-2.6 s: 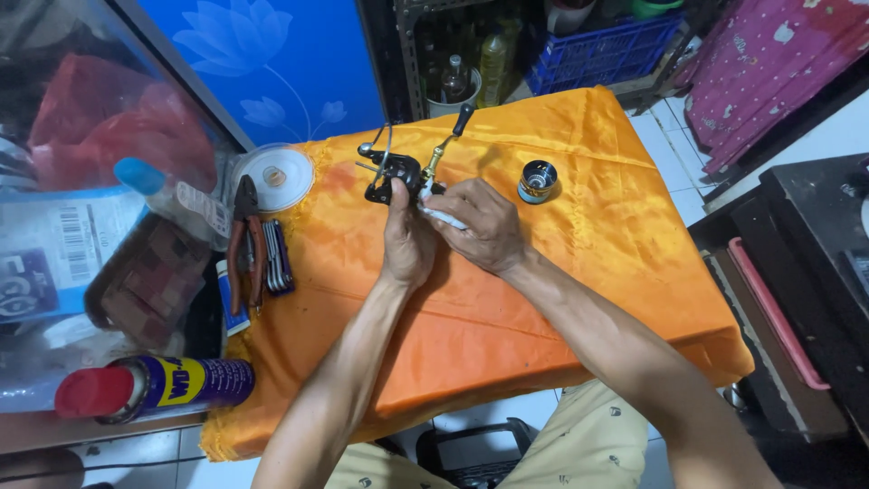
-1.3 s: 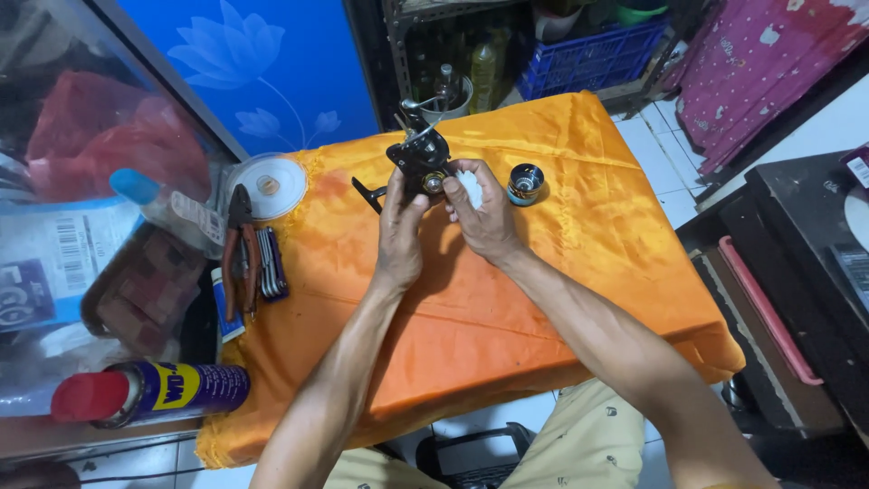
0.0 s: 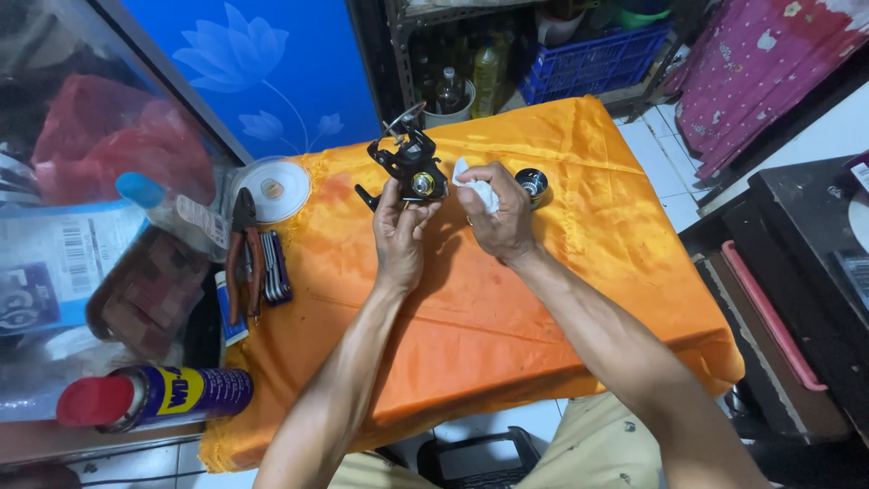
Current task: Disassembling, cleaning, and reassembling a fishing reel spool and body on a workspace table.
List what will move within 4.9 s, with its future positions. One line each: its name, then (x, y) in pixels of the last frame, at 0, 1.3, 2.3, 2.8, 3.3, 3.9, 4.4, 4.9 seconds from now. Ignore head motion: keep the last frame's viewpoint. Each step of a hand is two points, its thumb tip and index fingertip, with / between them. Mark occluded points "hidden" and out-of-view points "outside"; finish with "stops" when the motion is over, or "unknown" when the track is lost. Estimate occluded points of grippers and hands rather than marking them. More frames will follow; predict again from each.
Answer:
black spinning fishing reel: (414, 166) (418, 171) (422, 181) (418, 180) (419, 186) (422, 191) (414, 197) (412, 199)
white tissue: (477, 187) (460, 201) (448, 183) (445, 192) (463, 189) (468, 201) (465, 204) (464, 211)
left hand: (423, 211)/(411, 171) (422, 211)/(415, 169) (429, 201)/(424, 168) (421, 197)/(414, 165) (412, 190)/(421, 168) (405, 192)/(418, 155) (397, 199)/(415, 159) (381, 196)/(414, 166)
right hand: (461, 190)/(460, 177) (442, 193)/(442, 176) (442, 197)/(446, 198) (439, 203)/(437, 189) (463, 178)/(453, 155) (440, 195)/(444, 186) (441, 200)/(442, 190) (438, 207)/(444, 196)

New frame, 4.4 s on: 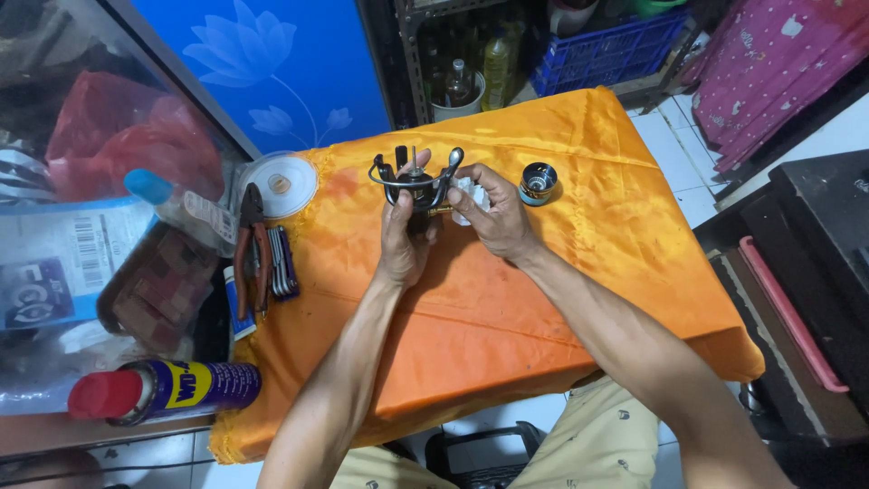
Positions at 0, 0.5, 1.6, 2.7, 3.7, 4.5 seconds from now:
black spinning fishing reel: (418, 193) (417, 195) (413, 200) (412, 203) (406, 201) (454, 132)
white tissue: (470, 200) (468, 206) (463, 204) (482, 200) (489, 226) (486, 203)
left hand: (401, 194)/(419, 154) (386, 191)/(419, 161) (371, 182)/(430, 182) (367, 181)/(434, 192) (371, 173)/(450, 196) (417, 182)/(429, 211)
right hand: (445, 196)/(447, 186) (443, 203)/(449, 192) (423, 223)/(450, 194) (451, 194)/(462, 204) (471, 176)/(458, 206) (474, 178)/(469, 191)

